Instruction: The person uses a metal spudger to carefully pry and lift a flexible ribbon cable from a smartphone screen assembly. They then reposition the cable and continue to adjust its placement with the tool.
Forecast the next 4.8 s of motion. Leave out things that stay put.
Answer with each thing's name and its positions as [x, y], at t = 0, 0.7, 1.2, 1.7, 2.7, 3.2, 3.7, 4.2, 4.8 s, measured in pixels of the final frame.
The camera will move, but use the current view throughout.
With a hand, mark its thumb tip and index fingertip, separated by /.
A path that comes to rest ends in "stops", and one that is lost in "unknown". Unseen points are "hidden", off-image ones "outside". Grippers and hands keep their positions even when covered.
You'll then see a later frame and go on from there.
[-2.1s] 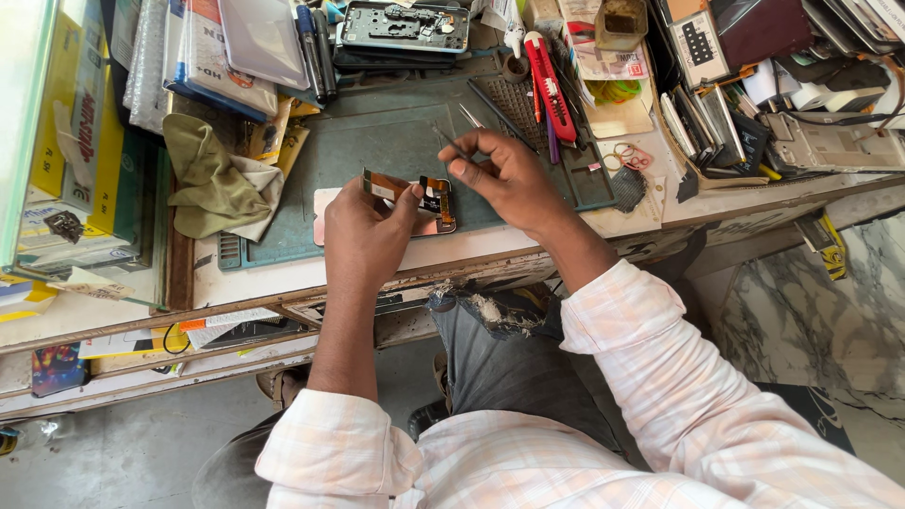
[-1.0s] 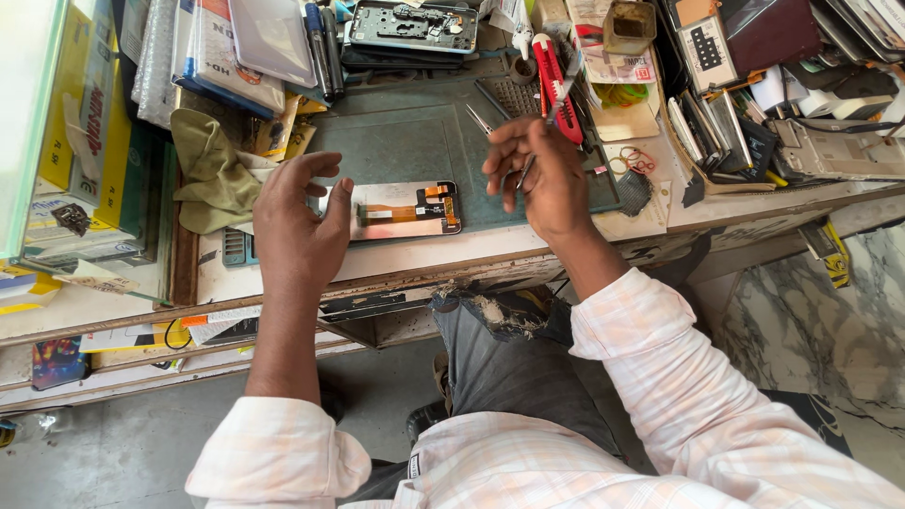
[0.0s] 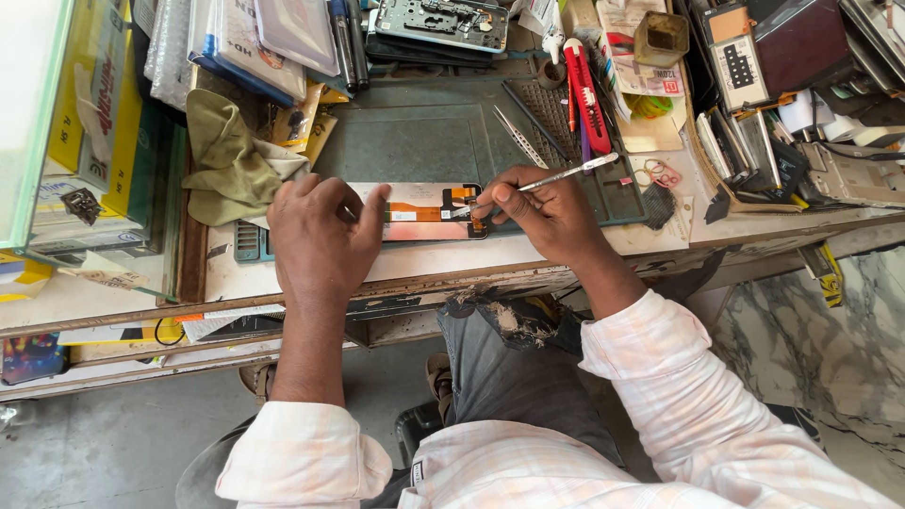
metal spudger: [537, 184] [550, 152] [539, 157] [538, 153] [538, 140] [531, 146] [545, 144] [542, 149] [518, 182]
left hand: [384, 192]/[350, 222] [388, 208]/[367, 215] [388, 209]/[371, 207] [388, 209]/[371, 207] [386, 209]/[370, 206] [384, 209]/[371, 206] [381, 205]/[365, 212] stops
right hand: [499, 193]/[485, 204] [529, 160]/[517, 177] [502, 176]/[497, 193] [496, 173]/[494, 188] [505, 167]/[502, 182] [497, 174]/[498, 190] [503, 161]/[499, 173] [498, 168]/[494, 178] [490, 174]/[485, 186]

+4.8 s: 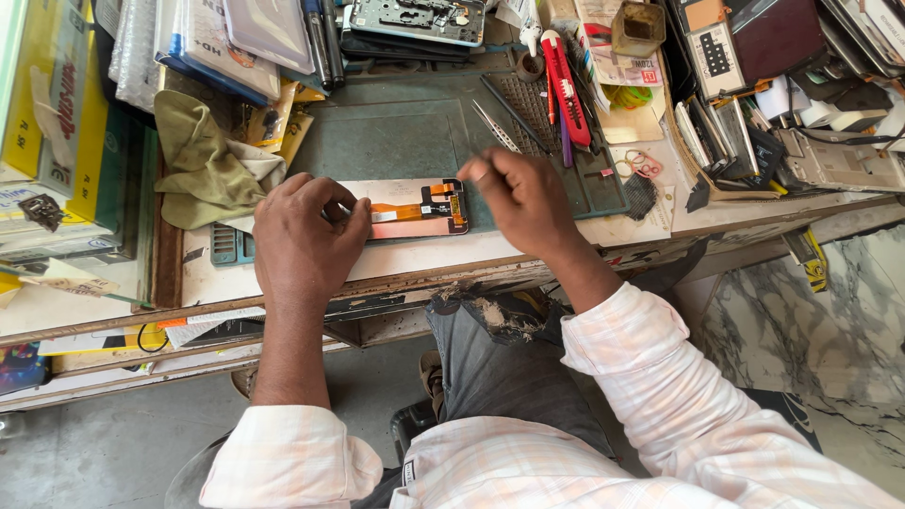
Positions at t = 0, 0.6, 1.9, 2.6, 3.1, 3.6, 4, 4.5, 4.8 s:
metal spudger: [502, 177] [489, 188] [543, 163] [486, 200] [505, 191] [539, 170] [547, 175] [555, 173] [562, 166]
left hand: [364, 203]/[346, 216] [366, 202]/[347, 213] [356, 199]/[340, 210] [360, 199]/[358, 196] [394, 228]/[374, 213] [393, 229]/[375, 213] [391, 226]/[371, 215] stops
right hand: [473, 169]/[469, 182] [457, 188]/[472, 186] [513, 156]/[488, 163] [451, 212]/[453, 190] [467, 198]/[472, 186] [511, 173]/[510, 174] [575, 125]/[518, 183] [587, 128]/[525, 175] [617, 127]/[537, 168]

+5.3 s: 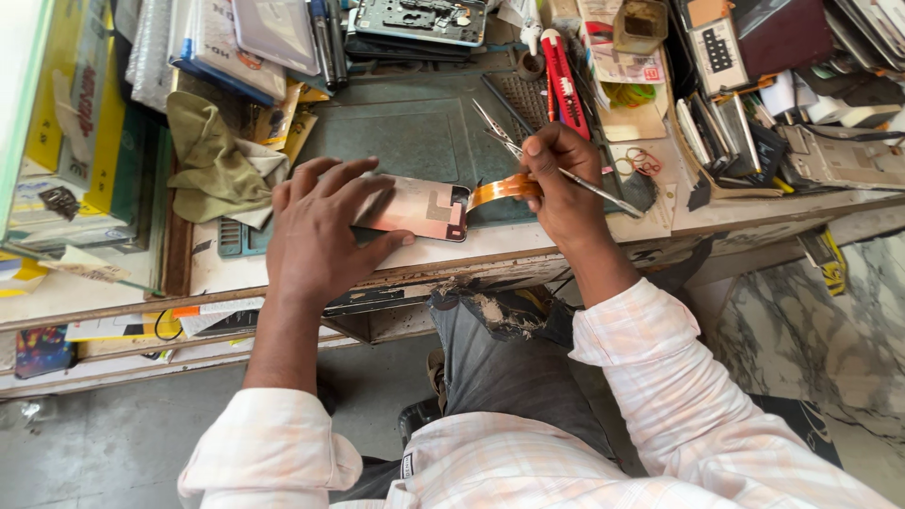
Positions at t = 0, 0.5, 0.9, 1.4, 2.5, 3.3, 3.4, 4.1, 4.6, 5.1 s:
phone screen assembly with orange ribbon cable: [399, 206] [392, 208] [397, 214] [386, 171] stops
metal spudger: [564, 173] [553, 174] [556, 171] [540, 197] [541, 204] [562, 219] [561, 220] [555, 222] [552, 235] [549, 227]
left hand: [407, 243]/[387, 182] [399, 257]/[409, 172] [401, 259]/[420, 190] [368, 220]/[410, 148] [481, 286]/[461, 211] [485, 293]/[467, 222] stops
right hand: [532, 144]/[533, 158] [503, 165]/[524, 157] [508, 162]/[529, 155] [489, 169]/[507, 165] [498, 202]/[487, 179] [516, 222]/[513, 212] [515, 224]/[514, 213] [508, 222]/[507, 210] stops

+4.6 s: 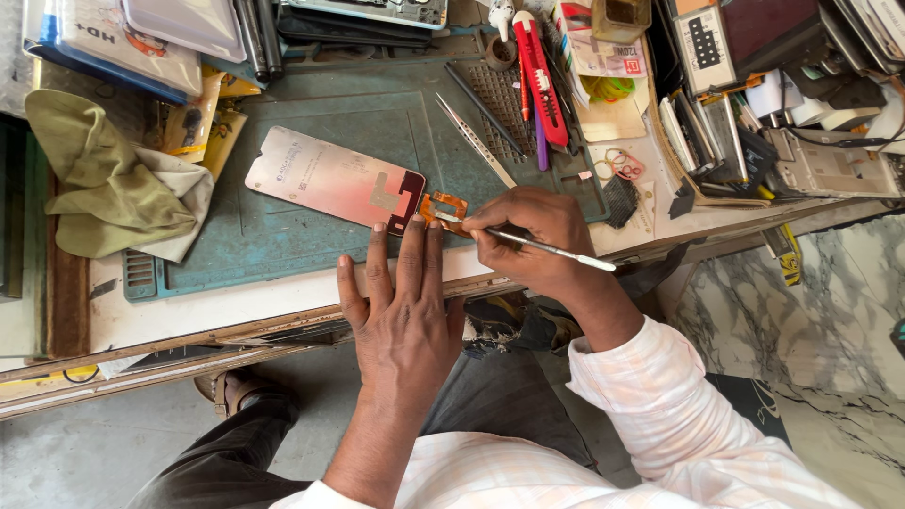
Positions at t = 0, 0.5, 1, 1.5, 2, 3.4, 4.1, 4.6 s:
metal spudger: [526, 242] [523, 231] [523, 224] [523, 223] [517, 227] [521, 227] stops

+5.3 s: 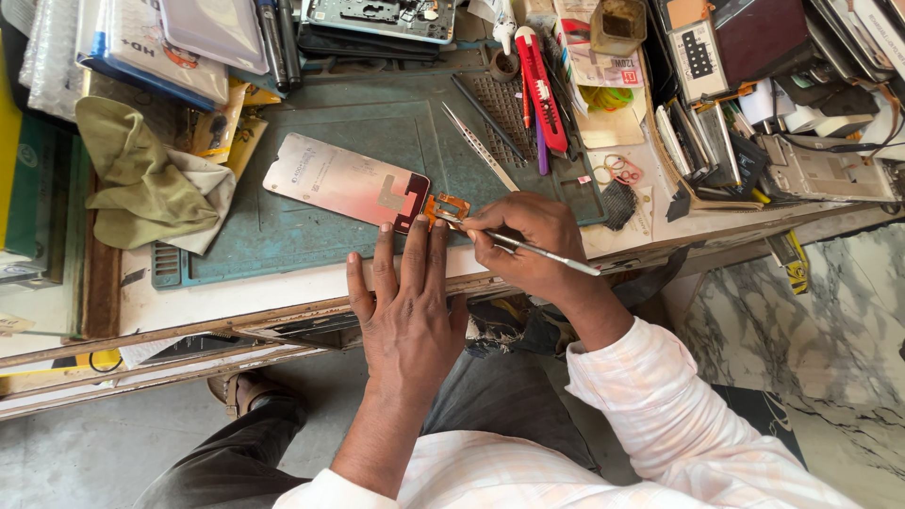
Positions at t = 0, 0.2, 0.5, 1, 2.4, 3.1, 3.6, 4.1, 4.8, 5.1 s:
phone screen assembly with orange ribbon cable: [346, 184] [346, 185] [345, 183] [345, 185] [345, 185] [344, 185] [346, 185] [342, 189] [348, 240] [345, 225]
metal spudger: [519, 243] [515, 250] [520, 242] [513, 254] [515, 248] [519, 245] [510, 257] [514, 260] [526, 313] [526, 299]
left hand: [453, 298]/[436, 224] [454, 299]/[437, 227] [453, 298]/[435, 225] [453, 300]/[436, 228] [453, 298]/[435, 228] [451, 298]/[435, 228] [452, 300]/[435, 228] [451, 310]/[430, 232] [441, 362]/[440, 285] [448, 345]/[439, 268]
right hand: [472, 236]/[474, 221] [469, 236]/[472, 220] [473, 230]/[474, 218] [465, 238]/[470, 223] [465, 236]/[468, 221] [470, 231]/[474, 218] [465, 239]/[470, 227] [468, 240]/[468, 226] [487, 287]/[485, 275] [484, 276]/[477, 259]

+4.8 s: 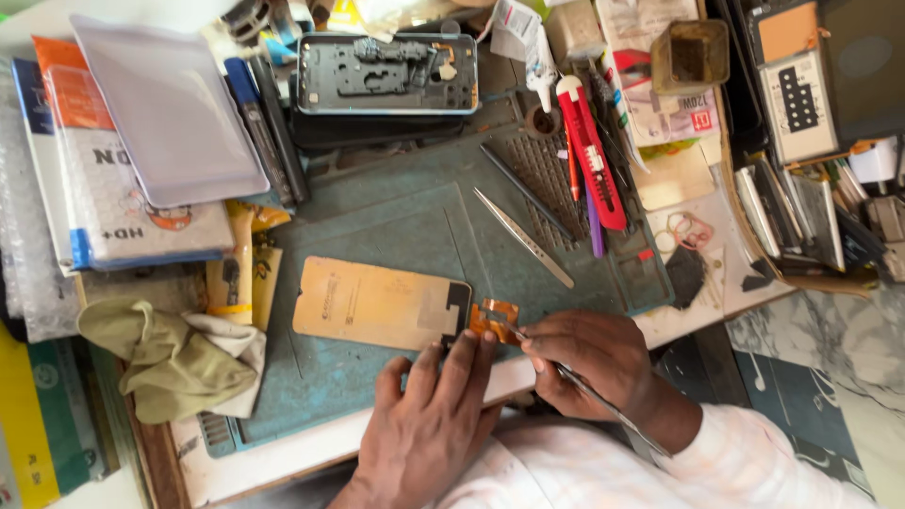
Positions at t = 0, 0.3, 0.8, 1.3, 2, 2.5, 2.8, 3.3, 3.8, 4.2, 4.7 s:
phone screen assembly with orange ribbon cable: [382, 305] [378, 295] [371, 267] stops
metal spudger: [580, 385] [579, 371] [561, 321] [553, 325] [552, 326] [547, 330] [551, 324] [559, 310] [556, 320] stops
left hand: [490, 409]/[482, 338] [497, 395]/[480, 324] [483, 362]/[465, 287] [489, 355]/[467, 277] stops
right hand: [535, 352]/[532, 341] [531, 342]/[523, 328] [508, 305]/[513, 295] [505, 306]/[510, 299] [504, 300]/[508, 292] [505, 305]/[508, 300] [506, 302]/[507, 296] [507, 292]/[514, 280] [509, 298]/[509, 290] stops

